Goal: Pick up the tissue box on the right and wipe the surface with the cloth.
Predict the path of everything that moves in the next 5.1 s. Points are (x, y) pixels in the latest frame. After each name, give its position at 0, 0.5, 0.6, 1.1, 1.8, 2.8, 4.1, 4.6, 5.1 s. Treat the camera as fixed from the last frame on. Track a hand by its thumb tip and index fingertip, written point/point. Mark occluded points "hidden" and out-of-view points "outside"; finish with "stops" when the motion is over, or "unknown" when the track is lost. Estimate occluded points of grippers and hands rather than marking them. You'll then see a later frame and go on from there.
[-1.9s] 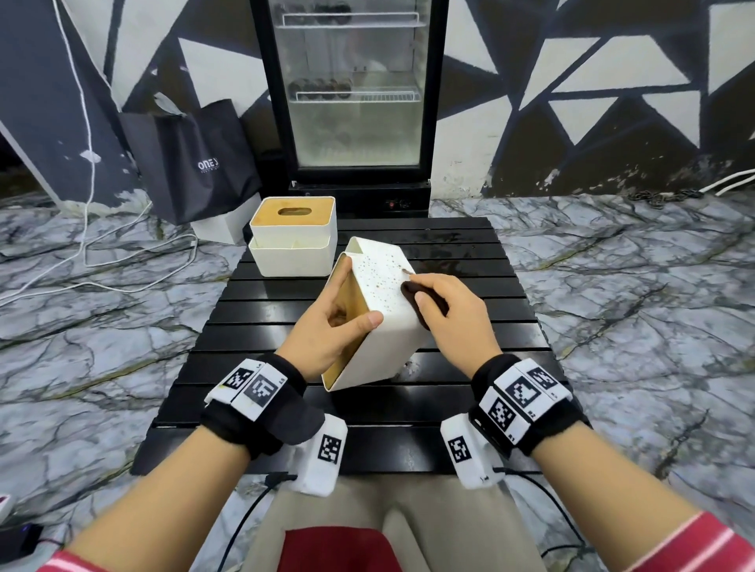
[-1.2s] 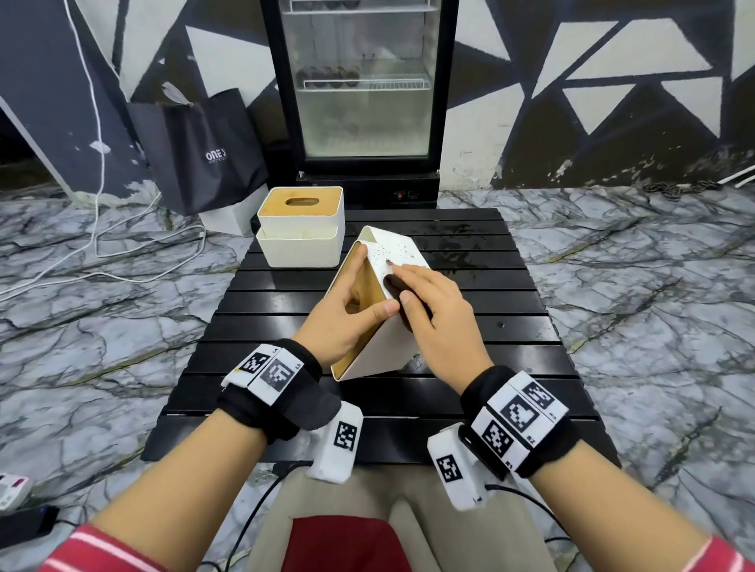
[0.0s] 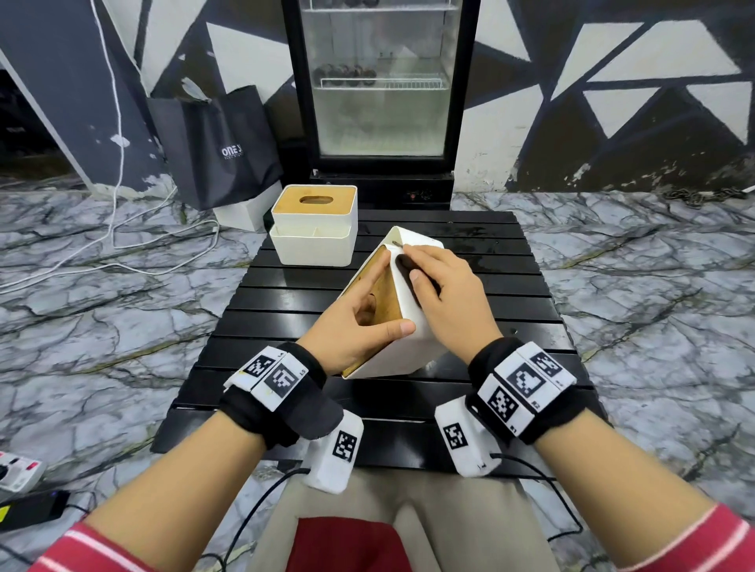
white tissue box with wooden lid: (393, 307) (399, 304) (399, 304) (401, 303) (402, 303) (409, 301) (420, 304) (407, 307) (403, 308)
dark brown cloth: (410, 271) (415, 264) (413, 272) (415, 267) (428, 292) (439, 279) (463, 252) (442, 298) (419, 304)
left hand: (414, 328)/(390, 252) (420, 328)/(400, 247) (416, 330)/(398, 249) (420, 328)/(401, 246) (413, 323)/(395, 246) (403, 331)/(397, 254) (421, 340)/(416, 260) (412, 346)/(398, 261) (419, 345)/(403, 261)
right hand: (417, 272)/(404, 246) (422, 265)/(410, 240) (422, 274)/(407, 246) (422, 268)/(409, 242) (435, 291)/(422, 266) (444, 280)/(430, 253) (467, 257)/(459, 232) (449, 301)/(439, 266) (430, 309)/(417, 273)

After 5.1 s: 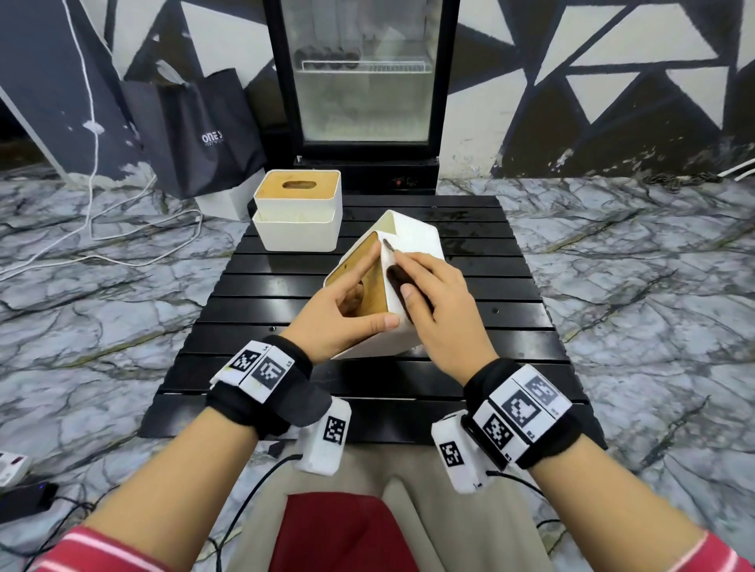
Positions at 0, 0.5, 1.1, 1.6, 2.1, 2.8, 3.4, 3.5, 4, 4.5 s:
white tissue box with wooden lid: (385, 287) (390, 285) (393, 286) (385, 292) (378, 295) (407, 325) (411, 326) (411, 327) (411, 326) (403, 330)
dark brown cloth: (400, 283) (402, 269) (408, 236) (431, 238) (404, 248) (466, 260) (460, 284) (455, 275) (462, 286) (429, 292)
left hand: (401, 321)/(385, 241) (396, 326)/(384, 243) (385, 325)/(383, 248) (336, 313)/(359, 247) (404, 301)/(372, 212) (381, 365)/(350, 289) (398, 337)/(386, 280) stops
right hand: (410, 287)/(398, 252) (413, 273)/(402, 239) (417, 237)/(402, 209) (435, 232)/(414, 210) (408, 238)/(383, 218) (466, 246)/(447, 231) (457, 276)/(444, 256) (455, 269)/(440, 253) (459, 281)/(443, 259) (430, 287)/(415, 269)

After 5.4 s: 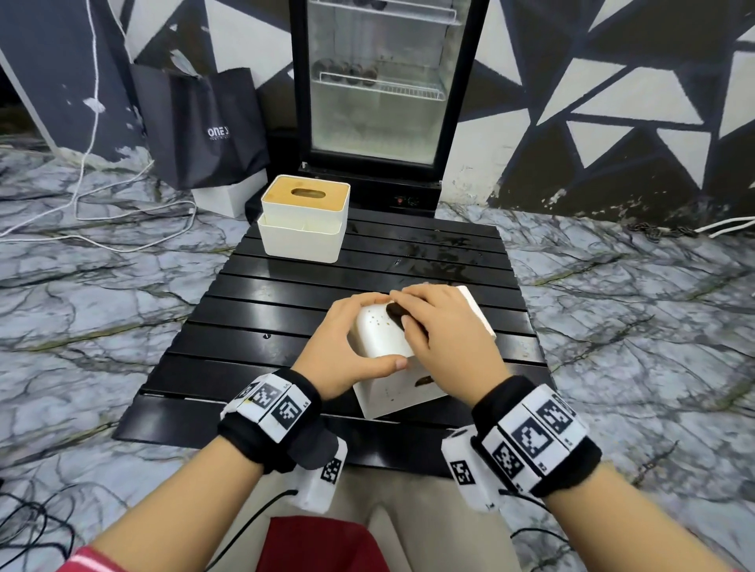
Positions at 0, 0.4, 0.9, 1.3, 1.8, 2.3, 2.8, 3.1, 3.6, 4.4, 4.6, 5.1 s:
dark brown cloth: (400, 314) (443, 296) (450, 295) (420, 309) (441, 298) (430, 328) (417, 334) (411, 344) (413, 347) (435, 290) (437, 294) (417, 333)
left hand: (405, 365)/(392, 300) (406, 365)/(394, 301) (407, 365)/(395, 302) (420, 363)/(397, 302) (410, 346)/(408, 311) (402, 348)/(403, 300) (385, 352)/(385, 308) (382, 353)/(383, 310) (379, 354)/(380, 311) (376, 356)/(378, 311) (374, 357)/(376, 312) (383, 356)/(382, 314)
right hand: (409, 316)/(395, 296) (446, 297)/(434, 276) (453, 296)/(438, 276) (427, 311)/(412, 291) (437, 301)/(426, 286) (426, 328)/(412, 314) (408, 331)/(391, 314) (400, 342)/(384, 325) (404, 341)/(384, 324) (429, 290)/(411, 276) (430, 291)/(412, 277) (410, 332)/(393, 313)

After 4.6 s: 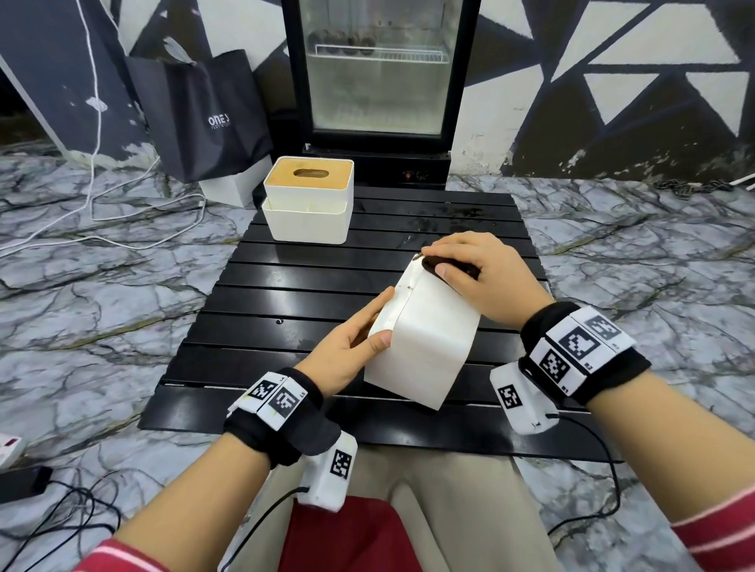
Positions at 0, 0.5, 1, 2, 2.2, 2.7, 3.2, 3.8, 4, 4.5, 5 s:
white tissue box with wooden lid: (422, 330) (426, 329) (426, 329) (443, 324) (443, 324) (436, 328) (437, 323) (429, 322) (422, 315) (385, 296) (384, 293)
dark brown cloth: (449, 267) (429, 308) (428, 297) (516, 248) (487, 251) (457, 250) (500, 279) (478, 256) (503, 273) (406, 259) (384, 262)
left hand: (388, 336)/(387, 289) (396, 334)/(393, 292) (395, 335)/(392, 291) (491, 348)/(442, 261) (482, 347)/(430, 255) (470, 345)/(422, 258) (463, 345)/(416, 258) (454, 341)/(413, 255) (439, 320)/(417, 259) (390, 276)/(376, 252) (385, 274)/(373, 250)
right hand: (442, 264)/(422, 250) (423, 307)/(403, 289) (420, 291)/(402, 278) (508, 241)/(496, 231) (473, 254)/(463, 242) (450, 247)/(436, 238) (486, 242)/(471, 243) (468, 235)/(453, 235) (486, 236)/(471, 234) (404, 246)/(398, 228) (396, 267)/(391, 230)

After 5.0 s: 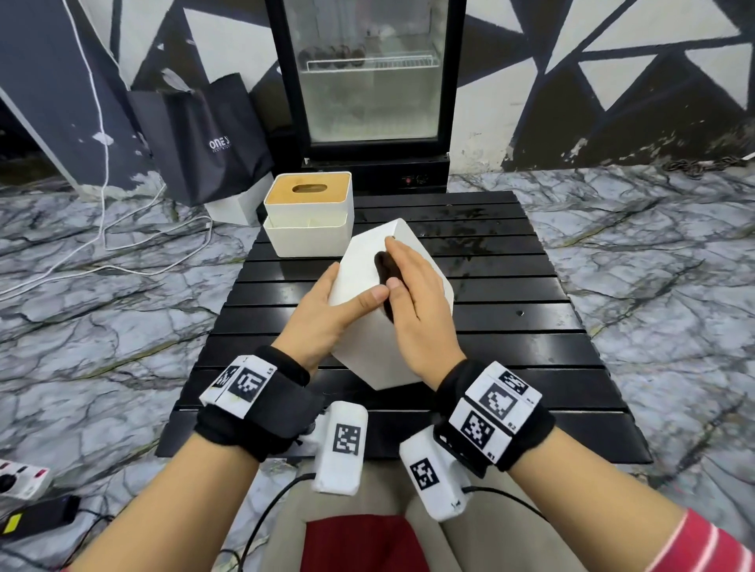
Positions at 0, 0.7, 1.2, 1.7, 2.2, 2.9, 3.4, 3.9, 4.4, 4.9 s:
dark brown cloth: (385, 274) (392, 282) (411, 255) (410, 249) (429, 292) (435, 317) (418, 311) (396, 285) (402, 265) (435, 293)
right hand: (397, 278)/(389, 241) (401, 286)/(392, 245) (420, 259)/(416, 227) (416, 249)/(411, 218) (433, 290)/(430, 257) (441, 317)/(439, 284) (420, 306)/(417, 269) (405, 287)/(396, 246) (411, 268)/(403, 231) (440, 293)/(438, 261)

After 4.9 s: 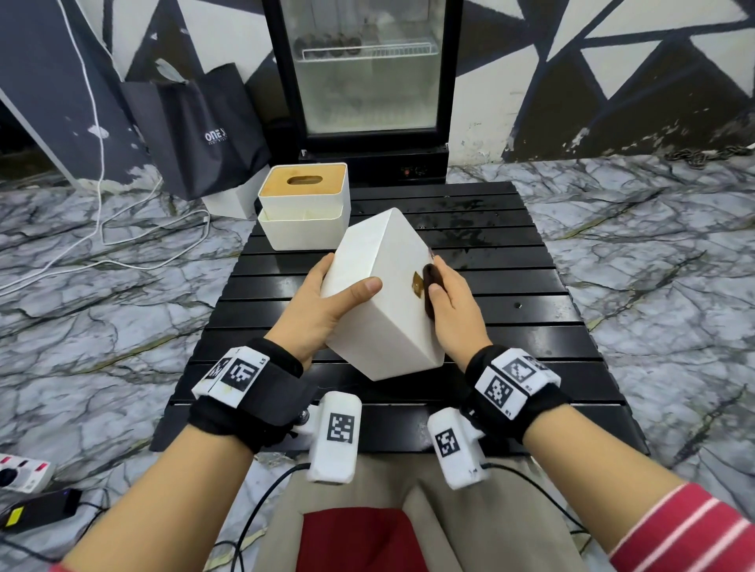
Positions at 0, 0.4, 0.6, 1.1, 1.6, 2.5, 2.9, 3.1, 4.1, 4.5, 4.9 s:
white tissue box with wooden lid: (382, 295) (386, 296) (386, 297) (415, 316) (400, 322) (380, 302) (399, 311) stops
dark brown cloth: (431, 285) (393, 274) (402, 246) (472, 233) (482, 269) (455, 291) (444, 267) (442, 275) (435, 278) (439, 269) (463, 287)
left hand: (377, 282)/(363, 252) (390, 281)/(370, 251) (396, 286)/(375, 249) (427, 329)/(393, 254) (356, 339)/(353, 249) (413, 279)/(334, 220) (428, 305)/(372, 230) (427, 304)/(386, 253) (424, 303)/(395, 248) stops
right hand: (435, 285)/(434, 253) (401, 276)/(395, 236) (409, 250)/(403, 215) (478, 225)/(471, 199) (476, 242)/(452, 226) (446, 267)/(433, 260) (448, 259)/(433, 252) (446, 268)/(433, 256) (432, 287)/(422, 259) (434, 277)/(423, 252) (466, 295)/(450, 271)

